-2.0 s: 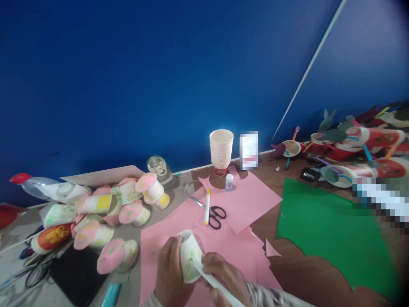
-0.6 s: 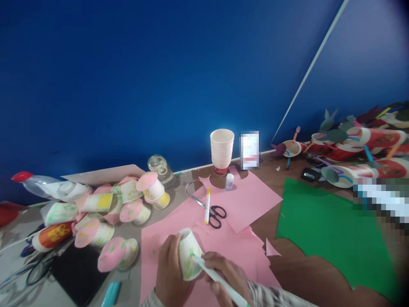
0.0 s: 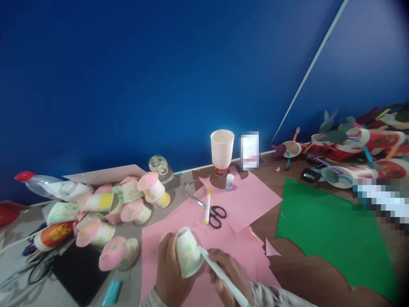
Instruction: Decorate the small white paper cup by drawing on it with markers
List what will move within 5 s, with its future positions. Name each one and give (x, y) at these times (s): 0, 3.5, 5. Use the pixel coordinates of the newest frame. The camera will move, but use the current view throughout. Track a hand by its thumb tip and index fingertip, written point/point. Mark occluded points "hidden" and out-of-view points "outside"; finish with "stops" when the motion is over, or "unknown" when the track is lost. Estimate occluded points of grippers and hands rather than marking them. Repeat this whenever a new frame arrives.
white marker with green tip: (224, 277) (206, 278) (208, 273)
left hand: (200, 259)/(176, 232) (191, 258)/(174, 237) (193, 259)/(176, 237)
right hand: (219, 284)/(209, 259) (213, 289)/(201, 270) (214, 286)/(202, 267)

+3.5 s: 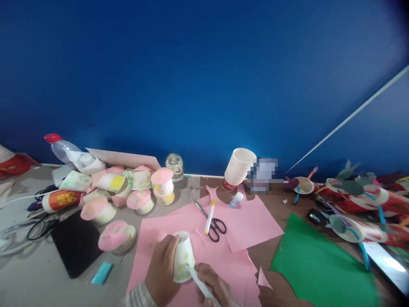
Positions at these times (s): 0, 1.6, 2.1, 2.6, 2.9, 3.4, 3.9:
right hand: (210, 301)/(198, 278) (210, 299)/(200, 276) (208, 292)/(197, 279) (209, 300)/(199, 278) (208, 302)/(198, 278) (208, 300)/(199, 277) (209, 299)/(203, 272)

